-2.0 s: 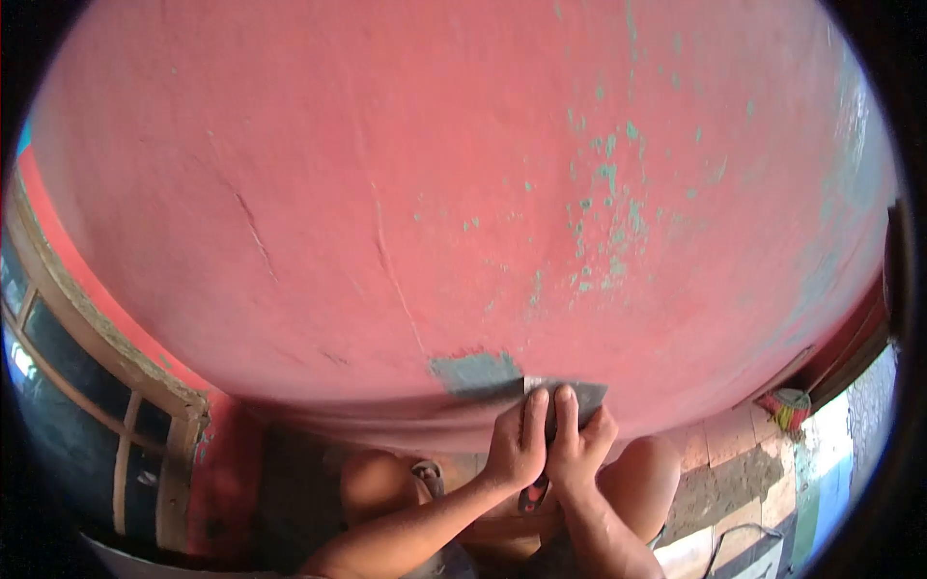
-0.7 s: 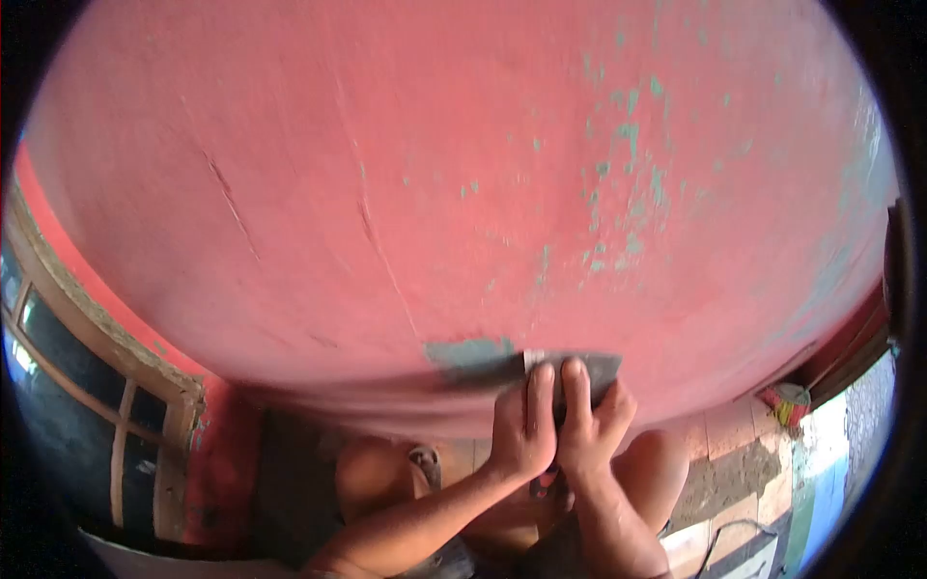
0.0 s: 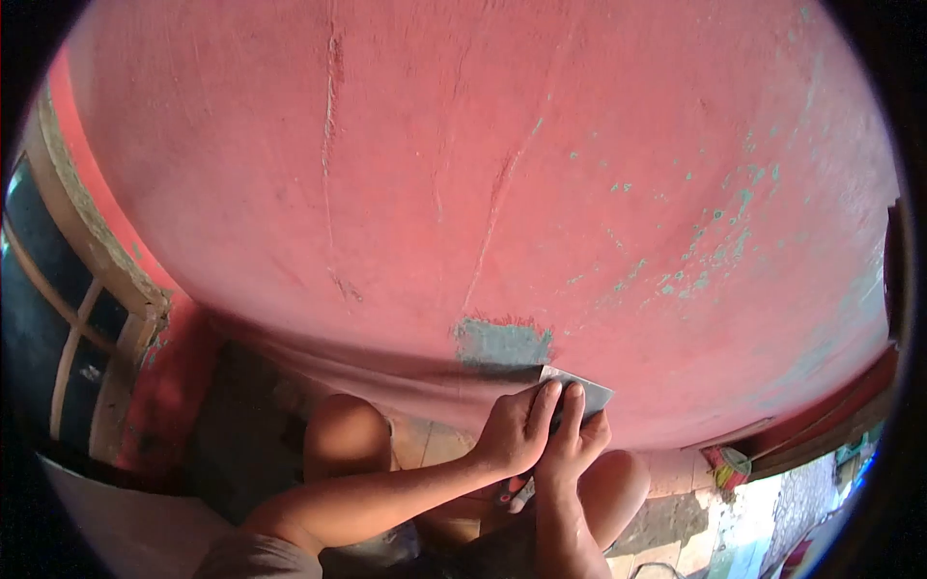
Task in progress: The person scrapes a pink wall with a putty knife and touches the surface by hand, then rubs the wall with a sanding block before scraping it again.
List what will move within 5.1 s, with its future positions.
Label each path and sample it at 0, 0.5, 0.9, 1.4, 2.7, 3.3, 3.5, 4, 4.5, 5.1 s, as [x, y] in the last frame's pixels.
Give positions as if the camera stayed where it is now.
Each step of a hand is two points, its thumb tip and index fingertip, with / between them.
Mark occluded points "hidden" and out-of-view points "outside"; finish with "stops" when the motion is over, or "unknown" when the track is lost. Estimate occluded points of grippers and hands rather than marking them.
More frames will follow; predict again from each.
putty knife with red and black handle: [553, 423] [555, 418] [550, 426] [547, 427] [547, 429] [554, 426] [558, 427] [563, 423] [576, 441] [625, 446]
left hand: [555, 383]/[559, 400] [555, 385]/[557, 399] [550, 388]/[555, 396] [551, 388]/[552, 399] [553, 386]/[553, 402] [556, 389]/[559, 393] [565, 384]/[566, 394] [565, 381]/[563, 395] [555, 421]/[533, 425] [474, 446]/[510, 422]
right hand: [580, 386]/[567, 388] [578, 387]/[567, 390] [577, 386]/[566, 390] [573, 389]/[563, 392] [579, 383]/[569, 392] [588, 386]/[574, 396] [589, 385]/[576, 395] [591, 386]/[579, 395] [605, 396]/[589, 404] [669, 406]/[650, 403]

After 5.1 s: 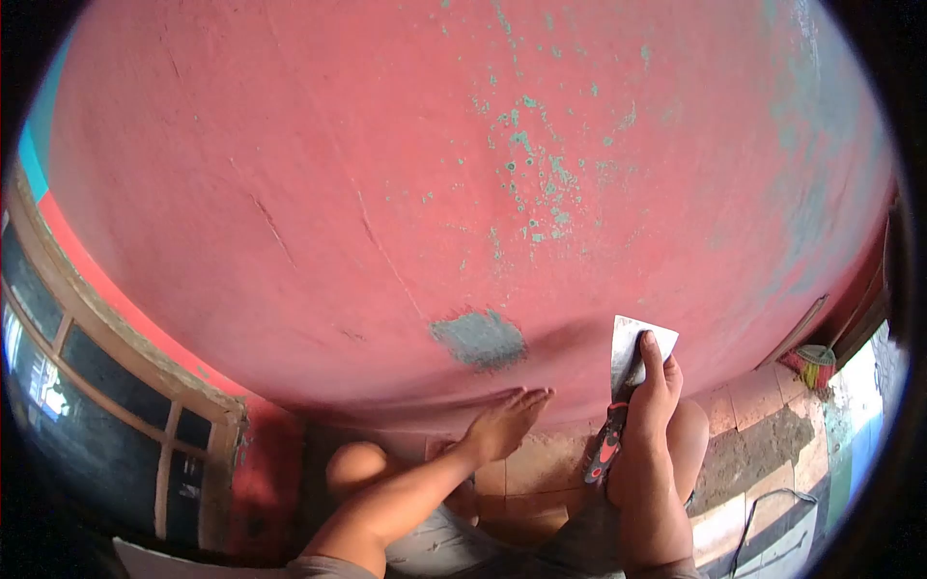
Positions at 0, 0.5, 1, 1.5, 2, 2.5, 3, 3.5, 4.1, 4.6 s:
putty knife with red and black handle: [624, 388] [545, 407] [515, 400] [515, 402] [516, 403] [510, 407] [522, 411] [526, 403] [530, 391] [533, 378]
left hand: [522, 437]/[546, 405] [504, 392]/[531, 391] [496, 378]/[504, 393] [501, 370]/[508, 381] [499, 366]/[509, 378] [495, 372]/[507, 378] [511, 384]/[523, 387] [511, 376]/[527, 378] [513, 346]/[530, 368] [513, 330]/[529, 354]
right hand: [652, 336]/[636, 339] [542, 367]/[540, 373] [517, 364]/[521, 368] [517, 365]/[522, 367] [517, 362]/[522, 367] [512, 367]/[516, 370] [524, 370]/[524, 380] [532, 361]/[531, 367] [538, 344]/[542, 347] [540, 328]/[543, 332]

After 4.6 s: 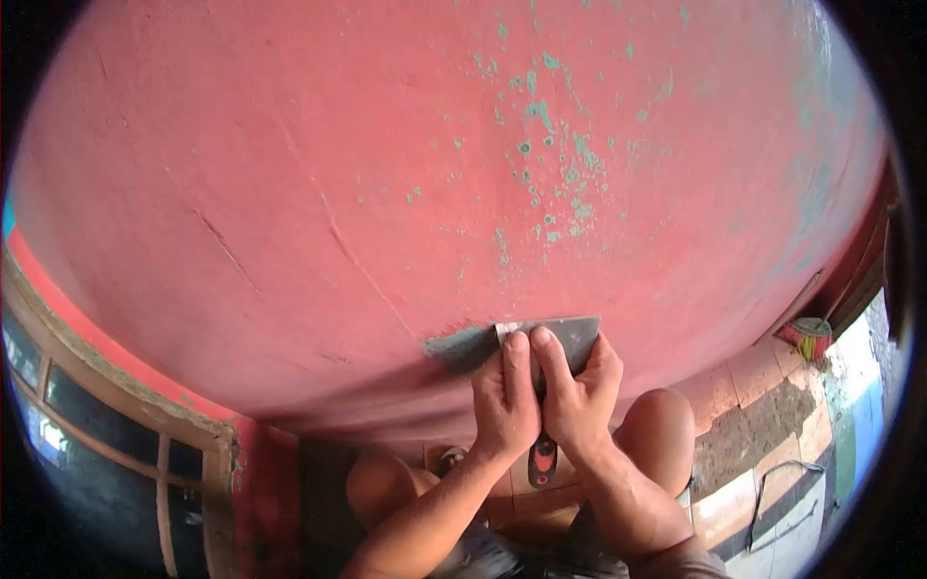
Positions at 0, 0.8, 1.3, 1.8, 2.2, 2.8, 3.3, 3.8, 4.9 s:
putty knife with red and black handle: [543, 392] [554, 396] [568, 402] [572, 399] [563, 399] [560, 402] [561, 404] [560, 390] [554, 390]
left hand: [516, 341]/[535, 364] [530, 344]/[547, 361] [542, 378]/[551, 351] [549, 355]/[562, 371] [547, 364]/[548, 368] [544, 358]/[553, 368] [546, 359]/[555, 364] [541, 354]/[543, 355] [537, 346]/[548, 356]
right hand: [547, 336]/[549, 339] [559, 339]/[560, 343] [578, 349]/[576, 349] [576, 346]/[576, 349] [564, 351]/[567, 353] [565, 351]/[566, 354] [564, 350]/[567, 351] [565, 342]/[568, 344] [559, 339]/[562, 341]

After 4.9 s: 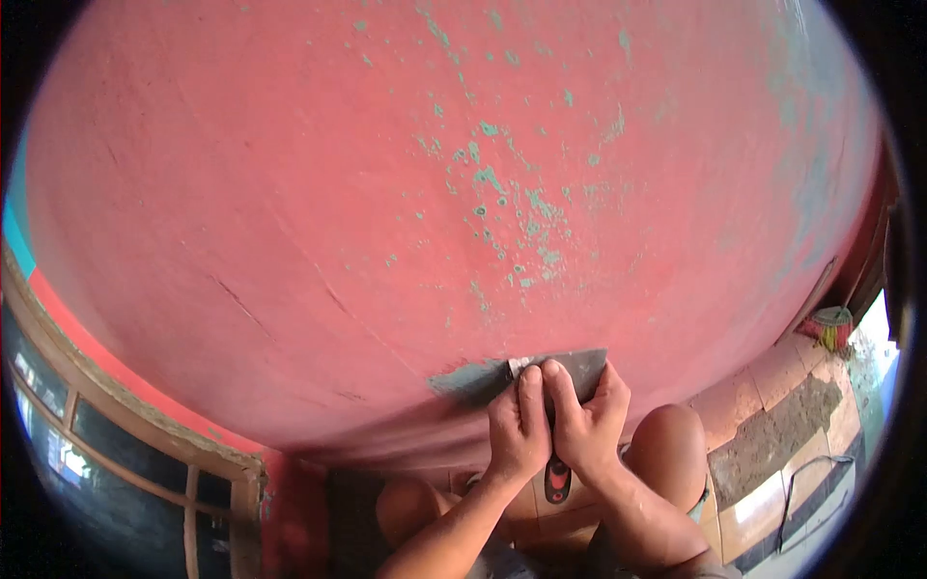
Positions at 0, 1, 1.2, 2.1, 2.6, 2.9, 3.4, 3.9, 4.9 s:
putty knife with red and black handle: [555, 417] [560, 421] [558, 424] [532, 432] [534, 424] [537, 429] [539, 427] [537, 420] [658, 398]
left hand: [536, 376]/[550, 384] [537, 376]/[553, 385] [537, 377]/[552, 386] [510, 380]/[529, 389] [512, 374]/[530, 390] [517, 375]/[535, 390] [519, 373]/[539, 385] [514, 373]/[535, 390] [568, 505]/[570, 481]
right hand: [556, 369]/[561, 370] [559, 365]/[564, 366] [560, 370]/[565, 371] [535, 375]/[539, 375] [534, 368]/[541, 369] [540, 371]/[544, 370] [542, 367]/[547, 371] [539, 365]/[546, 367] [681, 332]/[673, 333]

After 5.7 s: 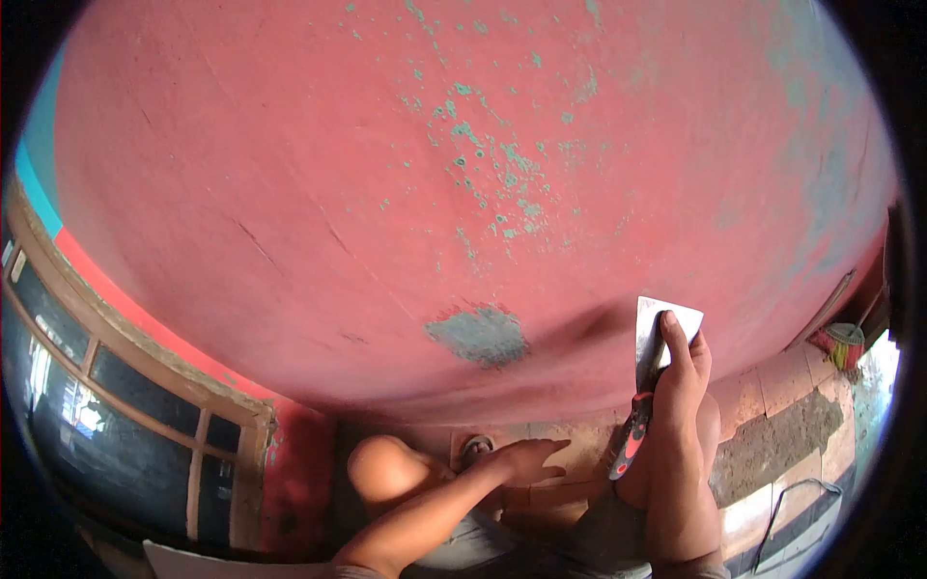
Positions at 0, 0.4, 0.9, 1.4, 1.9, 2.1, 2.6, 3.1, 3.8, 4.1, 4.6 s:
putty knife with red and black handle: [647, 379] [634, 384] [528, 406] [521, 387] [515, 374] [519, 377] [515, 378] [511, 373] [515, 382] stops
left hand: [562, 473]/[568, 437] [574, 432]/[585, 399] [495, 382]/[520, 381] [497, 349]/[521, 362] [494, 336]/[518, 342] [496, 340]/[520, 354] [494, 330]/[516, 349] [489, 323]/[513, 334] [490, 327]/[514, 346] stops
right hand: [672, 313]/[666, 312] [653, 322]/[647, 317] [512, 345]/[524, 353] [523, 333]/[526, 341] [510, 317]/[518, 325] [511, 322]/[516, 330] [512, 330]/[517, 336] [508, 312]/[513, 318] [511, 321]/[514, 329] stops

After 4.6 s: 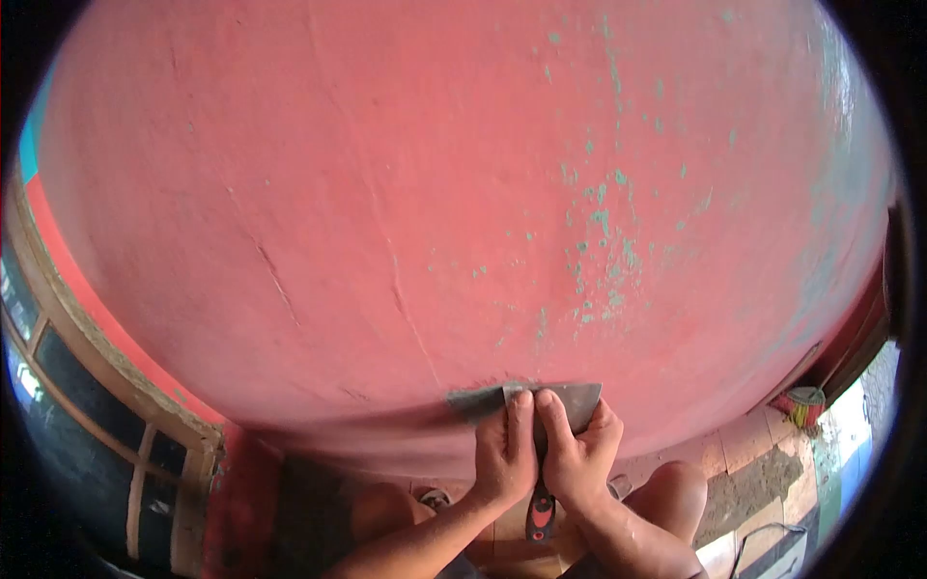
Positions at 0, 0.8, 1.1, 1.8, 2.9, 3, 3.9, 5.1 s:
putty knife with red and black handle: [543, 452] [538, 455] [540, 453] [709, 408] [690, 390] [693, 388] [721, 392] [700, 403]
dark gray sanding block: hidden hidden hidden hidden [383, 530] [384, 525] [398, 373] [525, 414]
left hand: [523, 397]/[539, 419] [519, 398]/[534, 418] [523, 409]/[534, 416] [553, 437]/[530, 391] [395, 533]/[371, 549] [393, 531]/[381, 544] [405, 401]/[348, 361] [540, 442]/[548, 413]
right hand: [550, 397]/[547, 403] [547, 394]/[544, 400] [545, 408]/[544, 411] [758, 334]/[733, 344] [748, 324]/[737, 329] [755, 324]/[746, 325] [770, 322]/[748, 355] [748, 329]/[724, 349]

